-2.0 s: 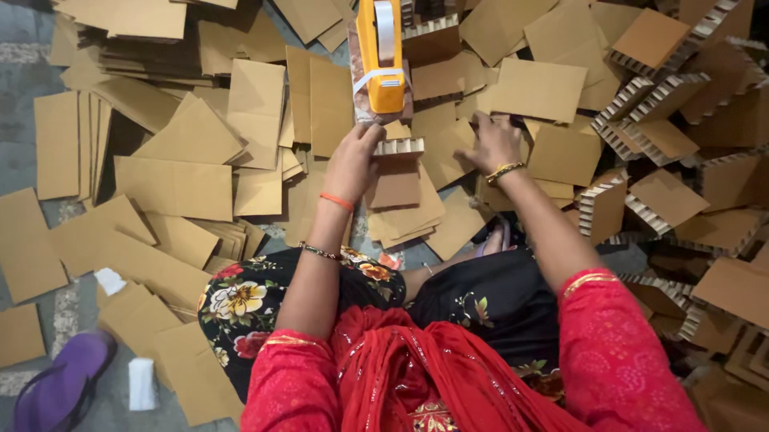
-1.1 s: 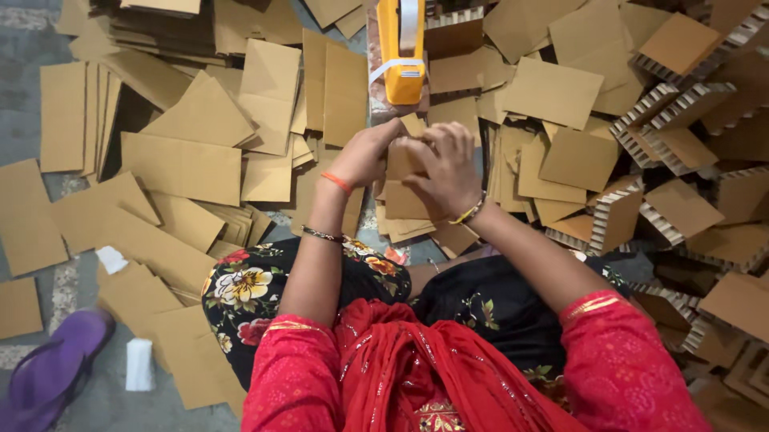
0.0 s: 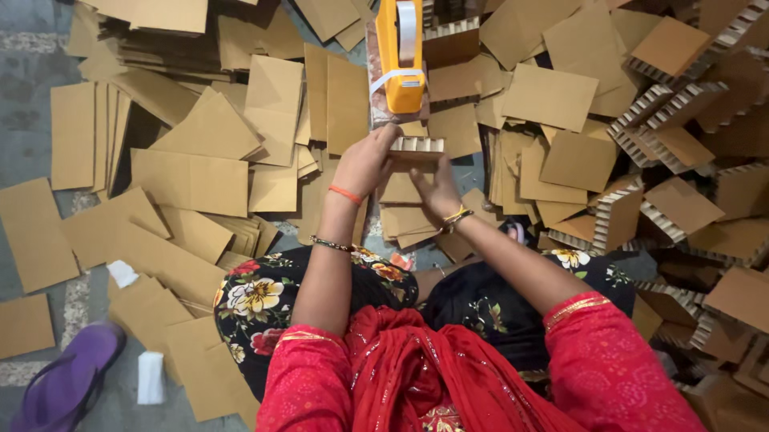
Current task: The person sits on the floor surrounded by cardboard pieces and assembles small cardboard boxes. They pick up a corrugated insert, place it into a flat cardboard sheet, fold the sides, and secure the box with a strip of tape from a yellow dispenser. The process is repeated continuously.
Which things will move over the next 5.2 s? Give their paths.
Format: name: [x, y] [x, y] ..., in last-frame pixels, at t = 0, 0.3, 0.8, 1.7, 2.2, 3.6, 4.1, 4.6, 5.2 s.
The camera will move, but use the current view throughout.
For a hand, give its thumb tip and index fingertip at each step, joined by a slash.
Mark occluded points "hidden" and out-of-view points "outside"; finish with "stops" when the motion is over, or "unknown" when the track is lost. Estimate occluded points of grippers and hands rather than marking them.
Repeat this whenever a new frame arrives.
L-shaped honeycomb cardboard insert: [416, 152] [413, 144] [412, 138] [419, 141] [436, 179] [409, 139] [421, 136] [428, 144] [442, 171]
folded tan cardboard liner: [402, 184] [402, 179] [406, 174] [410, 177] [410, 202] [403, 175] [411, 174] [413, 175] hidden
tan cardboard cover sheet: [412, 130] [407, 126] hidden hidden [438, 157] hidden hidden hidden [439, 144]
left hand: [391, 156]/[398, 135] [388, 155]/[395, 122] [388, 145]/[398, 123] [391, 148]/[407, 126] [412, 174]/[430, 166] [400, 146]/[399, 128] [407, 145]/[406, 124] [402, 153]/[412, 131] [422, 177]/[441, 167]
right hand: [410, 169]/[434, 144] [411, 159]/[428, 118] [414, 70]/[414, 80] [412, 101]/[416, 111] [442, 145]/[436, 135] [427, 94]/[430, 105] [414, 145]/[440, 124] [420, 123]/[430, 125] [446, 115]/[443, 107]

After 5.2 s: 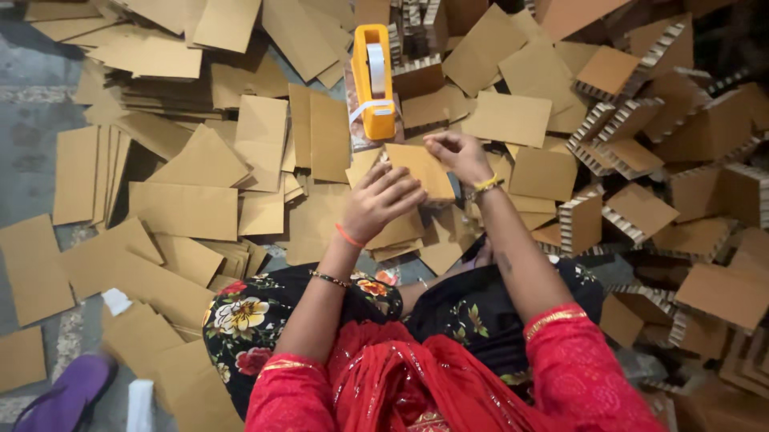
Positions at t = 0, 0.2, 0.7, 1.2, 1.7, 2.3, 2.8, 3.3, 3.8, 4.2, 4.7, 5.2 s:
L-shaped honeycomb cardboard insert: [425, 194] [386, 175] [392, 157] [393, 159] [392, 160] [423, 176] [431, 194] hidden hidden hidden hidden hidden
tan cardboard cover sheet: [421, 170] [381, 150] hidden hidden hidden [415, 167] [428, 189] hidden hidden hidden hidden hidden
L-shaped honeycomb cardboard insert: [423, 91] [423, 91] [423, 91] [423, 91] [423, 91] [423, 91] [423, 91] [423, 91] [420, 102] [399, 214] [399, 208] [399, 183]
tan cardboard cover sheet: hidden hidden [378, 211] [378, 211] [378, 211] [378, 211] [378, 211] [378, 211] [369, 193] [377, 176] [377, 143] [384, 123]
left hand: [406, 201]/[423, 191] [383, 174]/[398, 154] [375, 171]/[375, 144] [378, 168]/[376, 145] [378, 172]/[379, 149] [403, 178]/[412, 155] [379, 157]/[371, 143] [384, 192]/[370, 148] [380, 195]/[380, 159] [378, 195]/[385, 157] [396, 198]/[392, 172] [380, 179]/[393, 162]
right hand: [425, 143]/[423, 137] [408, 191]/[407, 145] [407, 128]/[408, 119] [397, 161]/[403, 171] [402, 142]/[392, 143] [421, 154]/[415, 152] [447, 178]/[430, 150] [436, 83]/[431, 52] [447, 75]/[440, 59] [427, 203]/[418, 185] [420, 194]/[412, 151] [512, 131]/[524, 111]

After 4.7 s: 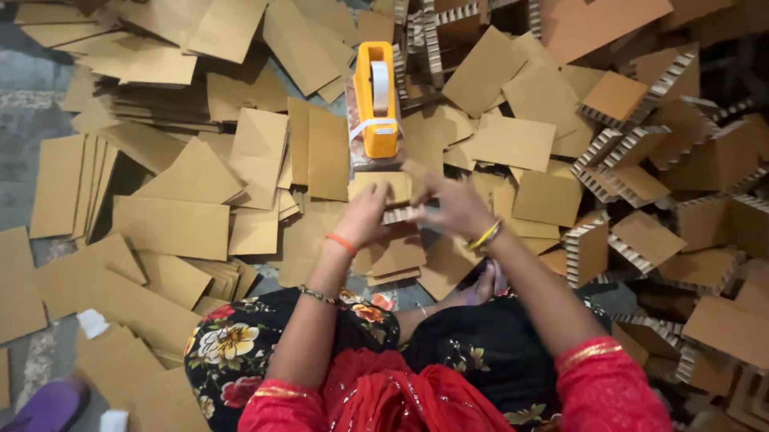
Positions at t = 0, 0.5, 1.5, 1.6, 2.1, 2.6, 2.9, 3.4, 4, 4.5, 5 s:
L-shaped honeycomb cardboard insert: [399, 235] [400, 210] [404, 199] [403, 198] [392, 181] [390, 180] [385, 186] [413, 214] [373, 154] [385, 188] [386, 182]
folded tan cardboard liner: [513, 142] [501, 152] [391, 233] [388, 232] [384, 218] [379, 216] [375, 222] [374, 202] [371, 175] [370, 222] [373, 215]
tan cardboard cover sheet: [382, 188] [392, 172] [381, 181] [379, 179] hidden hidden hidden [381, 200] hidden hidden hidden
left hand: [396, 223]/[393, 197] [381, 203]/[395, 187] [396, 215]/[400, 189] [400, 210]/[401, 185] [376, 187]/[391, 170] [382, 185]/[388, 167] [384, 190]/[394, 170] [394, 203]/[413, 187] [364, 190]/[315, 153] [374, 194]/[382, 175] [379, 190]/[385, 171]
right hand: [421, 220]/[414, 176] [514, 160]/[527, 140] [404, 217]/[421, 193] [404, 214]/[422, 188] [396, 120]/[403, 122] [404, 198]/[427, 199] [405, 150]/[401, 155] [424, 185]/[417, 182] [396, 189]/[413, 158] [415, 135]/[408, 130] [416, 193]/[419, 208]

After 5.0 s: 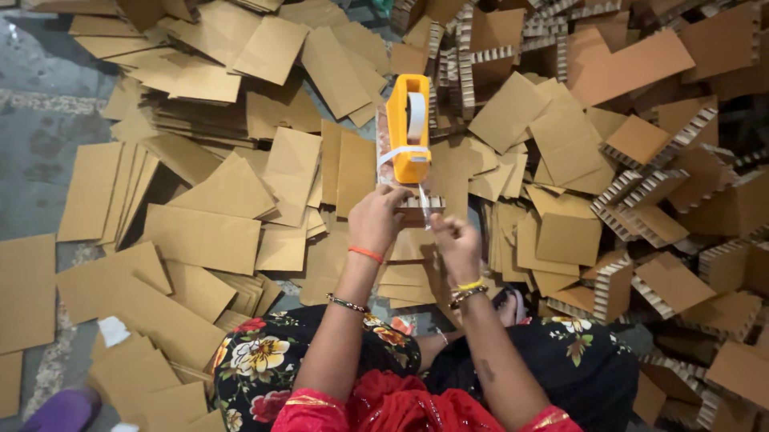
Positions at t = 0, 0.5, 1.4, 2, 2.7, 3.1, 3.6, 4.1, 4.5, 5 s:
L-shaped honeycomb cardboard insert: [418, 209] [420, 213] [441, 231] [411, 209] [415, 202] [418, 204] [441, 219] [519, 278] [202, 35] hidden
tan cardboard cover sheet: hidden hidden [440, 208] hidden hidden hidden hidden [518, 274] [203, 26] hidden
orange-brown honeycomb cardboard insert: [638, 142] [638, 142] [638, 142] [638, 142] [638, 142] [638, 142] [638, 142] [638, 142] [638, 142] [680, 119]
left hand: [401, 214]/[408, 196] [404, 218]/[411, 200] [419, 226]/[435, 212] [387, 211]/[394, 183] [393, 211]/[397, 181] [394, 209]/[398, 181] [425, 222]/[433, 205] [463, 246]/[457, 206] [385, 213]/[373, 196] [387, 208]/[372, 186]
right hand: [435, 218]/[436, 232] [421, 201]/[421, 181] [462, 197]/[457, 184] [429, 176]/[425, 166] [415, 211]/[416, 222] [420, 165]/[415, 174] [440, 203]/[437, 204] [517, 259]/[516, 242] [440, 202]/[429, 155] [667, 138]/[699, 118]

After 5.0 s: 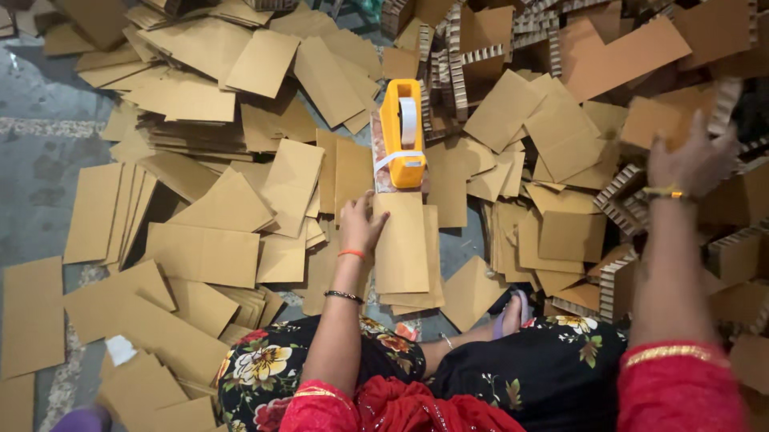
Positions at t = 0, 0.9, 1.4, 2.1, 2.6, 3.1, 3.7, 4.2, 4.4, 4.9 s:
orange-brown honeycomb cardboard insert: [675, 120] [406, 265] [417, 247] [424, 225] [421, 230] [418, 214] [426, 215] [437, 220] [445, 243] [409, 181]
tan cardboard cover sheet: [401, 244] [420, 218] [445, 206] hidden hidden hidden hidden hidden [427, 237] hidden
folded tan cardboard liner: [447, 188] [447, 188] [455, 186] [415, 262] [410, 265] [411, 251] [414, 254] [419, 250] [417, 239] [412, 203]
left hand: [387, 216]/[372, 195] [407, 264]/[404, 235] [398, 236]/[409, 225] [410, 217]/[413, 215] [416, 242]/[410, 219] [396, 216]/[408, 205] [403, 216]/[407, 204] [408, 221]/[415, 204] [429, 238]/[435, 223] [388, 204]/[359, 194]
right hand: [664, 139]/[695, 118] [424, 256]/[417, 240] [462, 200]/[467, 197] [419, 268]/[429, 231] [410, 244]/[420, 216] [407, 151]/[417, 162] [415, 224]/[429, 190] [427, 201]/[426, 203] [440, 216]/[433, 210] [418, 234]/[437, 200]

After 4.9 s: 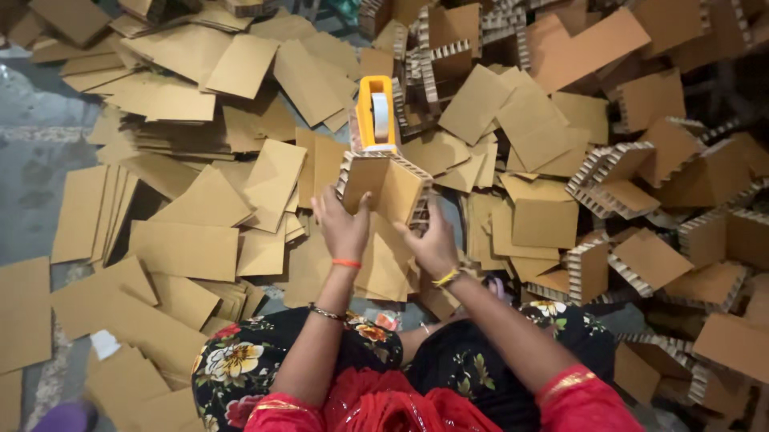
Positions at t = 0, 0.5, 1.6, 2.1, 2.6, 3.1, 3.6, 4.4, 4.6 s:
orange-brown honeycomb cardboard insert: [384, 172] [381, 208] [384, 202] [411, 220] [393, 215] [391, 203] [393, 196] [401, 199] [408, 206]
folded tan cardboard liner: [384, 192] [382, 239] [385, 236] hidden hidden hidden hidden hidden hidden
left hand: [367, 196]/[337, 187] [374, 212]/[378, 193] [374, 209]/[382, 192] [402, 232]/[416, 212] [398, 218]/[406, 185] [378, 213]/[385, 189] [381, 209]/[379, 181] [382, 211]/[385, 182] [391, 210]/[397, 186]
right hand: [397, 224]/[415, 189] [399, 196]/[397, 181] [394, 168]/[391, 175] [427, 202]/[422, 193] [408, 223]/[408, 193] [415, 152]/[406, 150] [408, 202]/[412, 211] [394, 174]/[397, 179] [408, 185]/[405, 191]

